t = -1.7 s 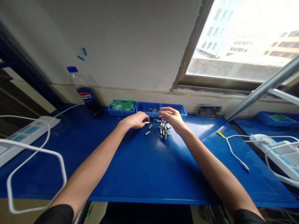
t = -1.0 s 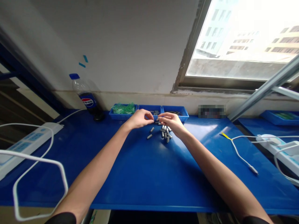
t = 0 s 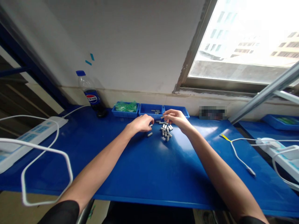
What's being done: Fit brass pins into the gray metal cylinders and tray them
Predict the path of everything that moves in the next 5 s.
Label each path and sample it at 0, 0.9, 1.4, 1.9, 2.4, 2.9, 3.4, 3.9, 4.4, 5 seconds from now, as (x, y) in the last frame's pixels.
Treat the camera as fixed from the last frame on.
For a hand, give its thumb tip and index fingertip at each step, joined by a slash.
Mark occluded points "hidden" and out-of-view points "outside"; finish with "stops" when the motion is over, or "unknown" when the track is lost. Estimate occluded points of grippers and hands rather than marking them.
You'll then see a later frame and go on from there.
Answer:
gray metal cylinder: (151, 126) (153, 119) (157, 121) hidden hidden hidden hidden hidden hidden hidden
gray metal cylinder: (150, 134) (150, 134) (150, 134) (151, 133) (156, 122) (158, 118) hidden hidden hidden hidden
left hand: (149, 129)/(153, 127) (152, 122)/(155, 119) (156, 122)/(156, 120) (149, 135)/(152, 133) (155, 124)/(155, 123) (157, 122)/(155, 120) unknown
right hand: (164, 117)/(163, 117) (161, 117)/(160, 116) (159, 121)/(158, 120) (162, 116)/(161, 112) (161, 118)/(161, 118) (160, 119)/(159, 117) (167, 112)/(166, 109) (163, 121)/(162, 119) (161, 119)/(160, 113) (171, 130)/(168, 125)

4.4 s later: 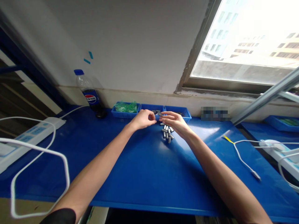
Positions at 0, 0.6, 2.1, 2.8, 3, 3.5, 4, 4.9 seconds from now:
gray metal cylinder: hidden hidden hidden (157, 126) (156, 126) (161, 120) hidden hidden
gray metal cylinder: hidden hidden hidden (161, 133) (161, 133) (161, 133) (161, 133) (160, 121)
right hand: (163, 120)/(161, 114) (173, 131)/(169, 126) (167, 114)/(166, 109) (167, 116)/(166, 114) (166, 117)/(165, 115) (164, 122)/(163, 119) (164, 119)/(163, 115) (162, 124)/(160, 120)

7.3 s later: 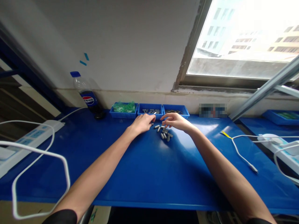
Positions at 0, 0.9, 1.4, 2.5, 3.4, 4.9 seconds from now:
gray metal cylinder: (157, 127) (157, 125) (157, 119) hidden hidden hidden
left hand: (151, 124)/(155, 123) (155, 127)/(158, 126) (159, 121)/(158, 115) (166, 137)/(168, 134) (155, 127)/(153, 123) (159, 129)/(158, 127)
right hand: (164, 124)/(161, 121) (163, 128)/(163, 128) (159, 121)/(158, 119) (169, 123)/(168, 122) (157, 130)/(158, 126) (160, 126)/(159, 124)

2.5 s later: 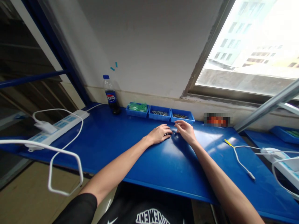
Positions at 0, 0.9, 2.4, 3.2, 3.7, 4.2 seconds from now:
left hand: (171, 136)/(174, 134) (163, 125)/(162, 122) (167, 128)/(166, 126) (163, 131)/(163, 131) (165, 128)/(164, 126) (164, 130)/(165, 129)
right hand: (175, 124)/(175, 124) (165, 128)/(165, 125) (168, 126)/(167, 124) (173, 125)/(172, 120) (165, 127)/(164, 125) (170, 123)/(173, 112)

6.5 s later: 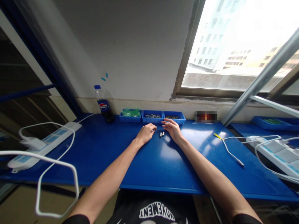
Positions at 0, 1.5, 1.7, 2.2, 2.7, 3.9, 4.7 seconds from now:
gray metal cylinder: (161, 134) (161, 134) (161, 134) (161, 134) (161, 134) (161, 134) (151, 130)
gray metal cylinder: (164, 134) (164, 134) (164, 134) (164, 134) (162, 134) (157, 125) hidden
left hand: (155, 130)/(157, 131) (154, 131)/(157, 130) (156, 128)/(155, 126) (157, 125)/(154, 124) (163, 138)/(166, 133) (157, 124)/(155, 125) (158, 133)/(156, 131)
right hand: (166, 124)/(165, 120) (165, 125)/(163, 123) (164, 126)/(162, 124) (157, 129)/(157, 128) (163, 123)/(164, 115) (159, 128)/(157, 125) (162, 123)/(163, 115)

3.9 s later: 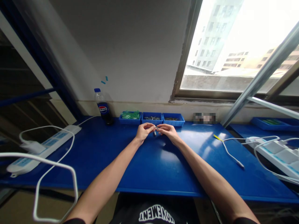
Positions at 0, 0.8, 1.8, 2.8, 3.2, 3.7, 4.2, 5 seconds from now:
left hand: (156, 127)/(154, 127) (157, 135)/(155, 133) (158, 129)/(157, 124) (156, 133)/(154, 136) (156, 135)/(154, 138) (156, 135)/(154, 138) (156, 135)/(154, 138) (147, 126)/(153, 119)
right hand: (158, 130)/(157, 127) (161, 125)/(163, 117) (157, 131)/(156, 129) (159, 133)/(158, 134) (159, 134)/(158, 135) (159, 134)/(158, 135) (159, 135)/(158, 135) (163, 132)/(162, 133)

